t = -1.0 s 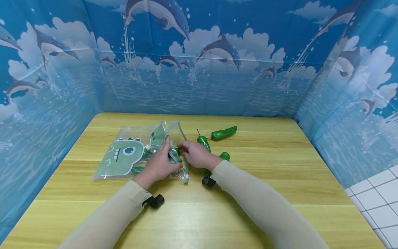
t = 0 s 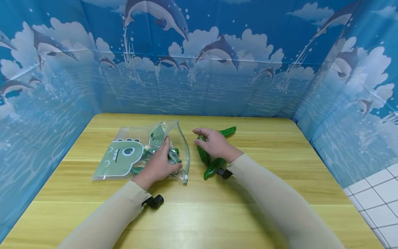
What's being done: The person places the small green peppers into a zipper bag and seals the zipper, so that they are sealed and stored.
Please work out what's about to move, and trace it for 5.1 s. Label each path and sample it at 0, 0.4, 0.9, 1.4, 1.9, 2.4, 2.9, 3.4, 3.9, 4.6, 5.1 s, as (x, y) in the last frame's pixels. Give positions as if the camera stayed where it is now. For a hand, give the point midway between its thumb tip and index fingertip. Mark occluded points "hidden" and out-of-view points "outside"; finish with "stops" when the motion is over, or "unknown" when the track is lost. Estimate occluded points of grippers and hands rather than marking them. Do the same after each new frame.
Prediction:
right hand: (199, 136) (209, 131) (220, 130) (226, 130) (226, 131) (226, 134) stops

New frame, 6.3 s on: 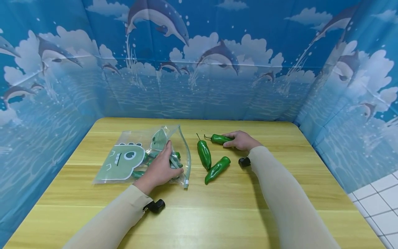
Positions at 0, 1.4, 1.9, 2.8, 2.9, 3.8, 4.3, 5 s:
small green pepper: (223, 140) (203, 150) (198, 154) (187, 157) (186, 157) (182, 157) stops
right hand: (229, 140) (210, 150) (204, 155) (195, 157) (195, 156) (189, 158) stops

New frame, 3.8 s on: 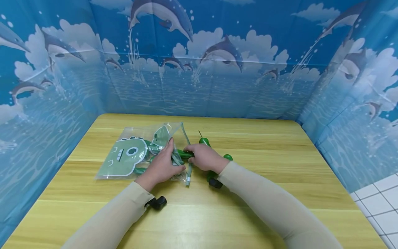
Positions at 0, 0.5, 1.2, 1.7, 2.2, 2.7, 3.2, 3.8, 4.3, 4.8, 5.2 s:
right hand: (191, 156) (193, 155) (194, 155) (192, 155) (189, 153) (188, 151) (194, 145) (200, 142) (203, 146) (207, 150) (211, 152)

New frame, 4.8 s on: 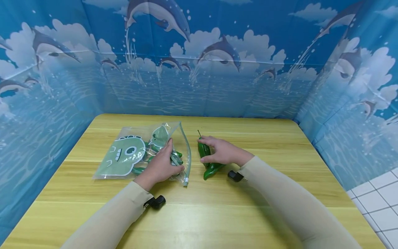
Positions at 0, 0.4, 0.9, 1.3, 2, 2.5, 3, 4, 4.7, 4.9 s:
small green pepper: (215, 167) (215, 167) (215, 167) (215, 167) (216, 166) (215, 166) (214, 166) (212, 156) (203, 153) (198, 154)
right hand: (205, 150) (209, 152) (214, 156) unknown

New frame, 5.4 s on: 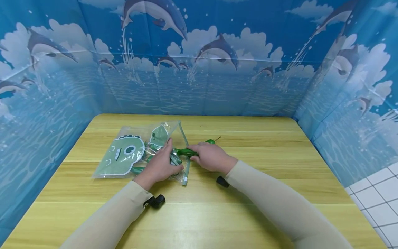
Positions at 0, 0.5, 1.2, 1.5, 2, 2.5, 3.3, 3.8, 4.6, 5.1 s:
small green pepper: (188, 152) (187, 150) (181, 149) (180, 150) (178, 151) (177, 150) (177, 150) (174, 151) stops
right hand: (195, 153) (197, 150) (192, 150) (189, 151) (186, 150) (188, 150) (189, 150) (188, 151) (186, 151) (193, 141)

